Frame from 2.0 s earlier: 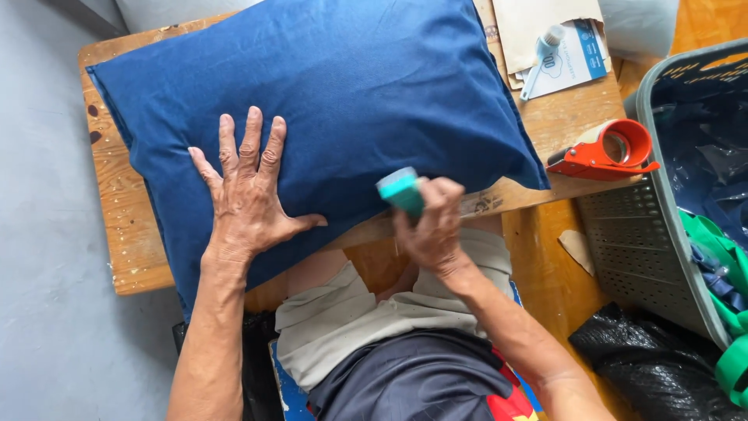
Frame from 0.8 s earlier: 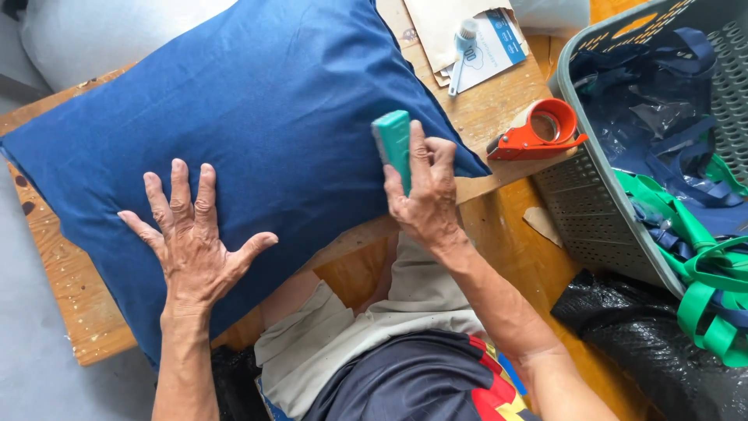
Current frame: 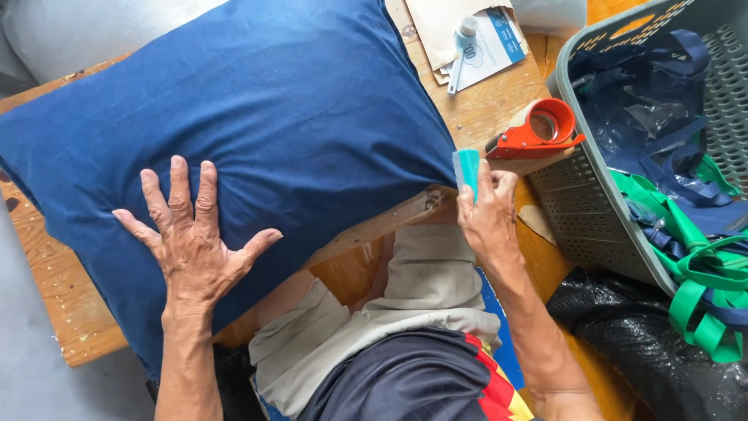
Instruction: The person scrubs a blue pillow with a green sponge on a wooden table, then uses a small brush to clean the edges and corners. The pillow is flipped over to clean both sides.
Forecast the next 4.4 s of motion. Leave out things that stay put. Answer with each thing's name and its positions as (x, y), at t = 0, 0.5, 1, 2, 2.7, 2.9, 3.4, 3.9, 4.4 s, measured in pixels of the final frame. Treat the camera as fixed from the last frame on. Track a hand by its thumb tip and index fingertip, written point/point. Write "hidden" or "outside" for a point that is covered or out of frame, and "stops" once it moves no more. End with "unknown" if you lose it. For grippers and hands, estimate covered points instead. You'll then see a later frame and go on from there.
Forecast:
green sponge-like block brush: (467, 175) (475, 164) (350, 169) (219, 100) (64, 235) (16, 248) (265, 144) (77, 262) (287, 180)
left hand: (280, 235)/(207, 163) (272, 238)/(200, 167) (252, 231)/(180, 157) (256, 125)/(211, 85) (63, 240)/(63, 230) (20, 258)/(1, 248) (276, 163)/(259, 131) (74, 259)/(72, 250) (299, 196)/(284, 172)
right hand: (466, 188)/(485, 157) (462, 175)/(501, 147) (338, 194)/(368, 144) (281, 58)/(267, 28) (280, 66)/(266, 38) (283, 65)/(269, 39) (293, 63)/(276, 39) (283, 71)/(265, 45) (291, 64)/(273, 40)

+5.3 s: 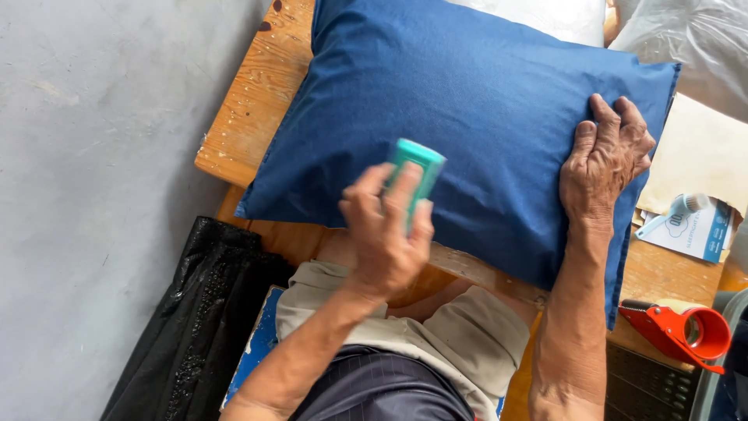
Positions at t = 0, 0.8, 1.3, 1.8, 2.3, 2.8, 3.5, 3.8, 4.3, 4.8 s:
green sponge-like block brush: (413, 175) (283, 168) (321, 179) (453, 232) (228, 183) (265, 155) (548, 93) (330, 15) outside outside
left hand: (424, 201)/(412, 169) (299, 184)/(259, 156) (341, 194)/(294, 169) (450, 242)/(436, 219) (240, 191)/(188, 177) (275, 168)/(239, 139) (537, 111)/(562, 78) (336, 34)/outside (492, 33)/outside (363, 9)/outside

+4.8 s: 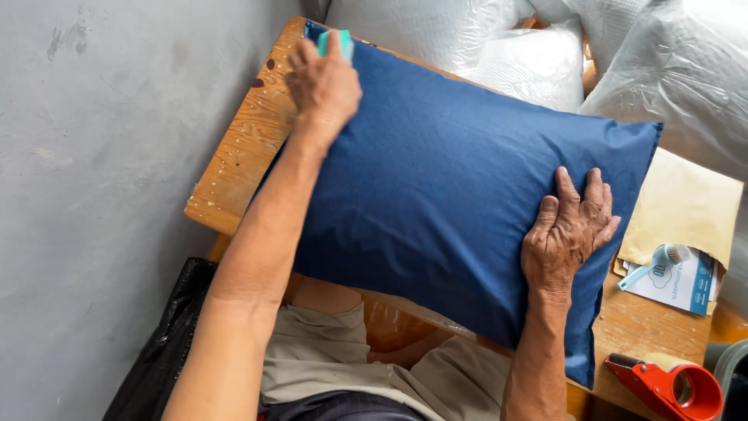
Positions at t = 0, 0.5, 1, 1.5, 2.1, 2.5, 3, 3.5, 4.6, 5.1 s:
blue pillow: (450, 199) (450, 199) (450, 199) (450, 199) (450, 199) (450, 199) (450, 199) (450, 199) (450, 199) (423, 178)
green sponge-like block brush: (334, 49) (454, 45) (367, 40) (528, 69) (276, 27) (314, 53) (307, 76) (292, 113) (245, 192) (334, 312)
left hand: (346, 73)/(333, 36) (455, 72)/(458, 24) (372, 61)/(367, 35) (515, 86)/(521, 81) (268, 40)/(265, 30) (315, 65)/(303, 33) (312, 92)/(299, 54) (295, 127)/(287, 92) (266, 205)/(256, 204) (362, 339)/(340, 321)
right hand: (551, 199)/(560, 172) (553, 200)/(562, 173) (550, 199)/(559, 172) (551, 202)/(561, 174) (553, 197)/(558, 172) (551, 194)/(558, 169) (551, 195)/(559, 169) (552, 194)/(558, 168) (498, 281)/(555, 253) (540, 153)/(584, 126)

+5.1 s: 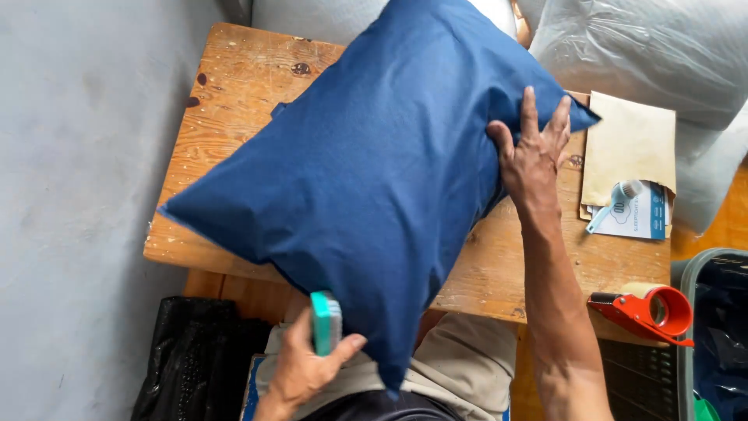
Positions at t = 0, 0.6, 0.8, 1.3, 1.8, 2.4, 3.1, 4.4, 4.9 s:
blue pillow: (386, 170) (412, 164) (412, 164) (418, 162) (417, 164) (402, 185) (430, 168) (410, 206) (414, 203)
green sponge-like block brush: (326, 323) (443, 352) (466, 364) (668, 209) (659, 190) (656, 203) stops
small light-blue brush: (615, 205) (615, 205) (615, 205) (615, 205) (615, 205) (625, 206) (576, 257) (334, 342) (346, 299)
left hand: (360, 341)/(334, 329) (453, 378)/(443, 344) (479, 420)/(476, 346) (434, 318)/(432, 295) (437, 316)/(439, 294) (398, 316)/(387, 306) (338, 281)/(322, 267) (290, 322)/(295, 322) (289, 322)/(295, 321)
right hand: (492, 122)/(529, 87) (457, 378)/(438, 331) (480, 387)/(467, 363) (667, 214)/(695, 219) (646, 199)/(673, 198) (613, 231)/(617, 223) (530, 260)/(573, 256) (345, 351)/(337, 332) (358, 310)/(351, 286)

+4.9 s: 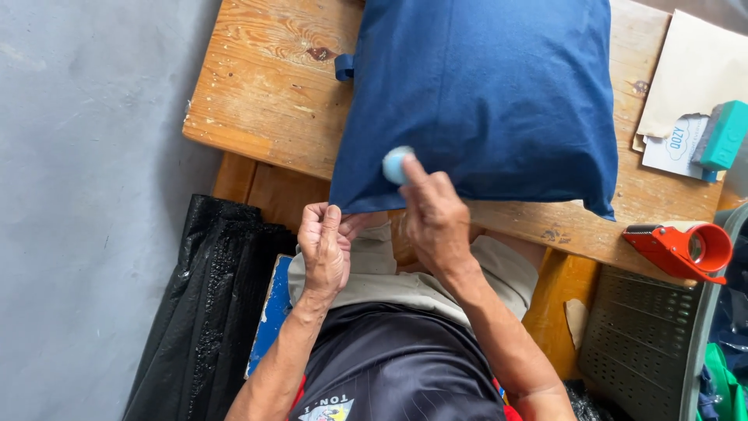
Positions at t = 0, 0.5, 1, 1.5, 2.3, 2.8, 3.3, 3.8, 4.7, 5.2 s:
blue pillow: (482, 82) (485, 79) (484, 87) (485, 87) (482, 89) (483, 91) (482, 92) (479, 94) (466, 84) (456, 85)
small light-blue brush: (401, 171) (377, 248) (416, 208) (507, 203) (420, 195) (538, 198) (445, 217) (476, 198) (483, 204) (502, 205)
left hand: (332, 205)/(336, 207) (330, 206)/(334, 206) (386, 205)/(392, 201) (403, 201)/(416, 206) (412, 199)/(422, 208) (412, 201)/(416, 229) (410, 202)/(417, 230) (401, 209)/(406, 235) (414, 174)/(419, 185) (398, 189)/(409, 189)
right hand: (408, 189)/(406, 160) (380, 256)/(367, 235) (415, 220)/(418, 192) (502, 217)/(518, 191) (422, 211)/(418, 185) (537, 216)/(554, 191) (447, 231)/(449, 206) (475, 216)/(489, 187) (486, 227)/(494, 196) (506, 226)/(510, 200)

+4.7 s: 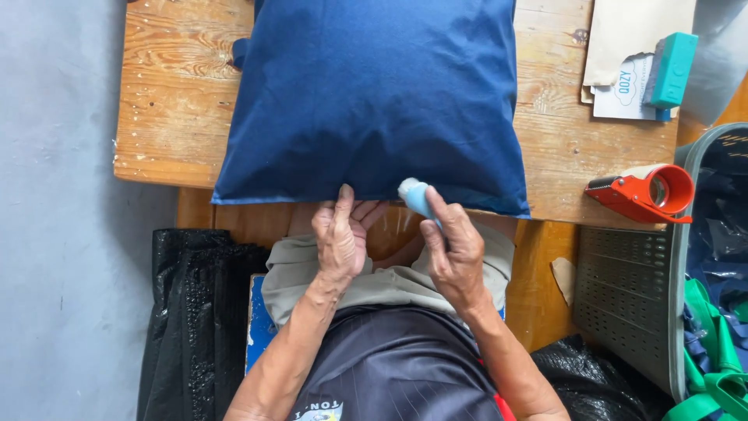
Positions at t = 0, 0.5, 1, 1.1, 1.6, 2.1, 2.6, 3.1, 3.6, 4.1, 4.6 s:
small light-blue brush: (420, 200) (441, 197) (391, 179) (374, 214) (456, 177) (404, 209) (421, 205) (473, 200) (503, 190) (456, 217) (528, 206)
left hand: (348, 180)/(357, 191) (340, 196)/(352, 193) (346, 202)/(356, 202) (342, 203)/(351, 202) (343, 202)/(353, 200) (390, 200)/(397, 200) (397, 198)/(410, 210) (393, 201)/(406, 209) (442, 193)/(454, 187) (429, 201)/(440, 195) (471, 195)/(483, 196)
right hand: (430, 222)/(430, 190) (451, 216)/(448, 190) (401, 198)/(395, 171) (386, 225)/(374, 204) (459, 197)/(465, 165) (413, 226)/(409, 202) (429, 221)/(423, 200) (479, 221)/(484, 190) (501, 211)/(513, 181) (454, 235)/(455, 209) (526, 225)/(542, 200)

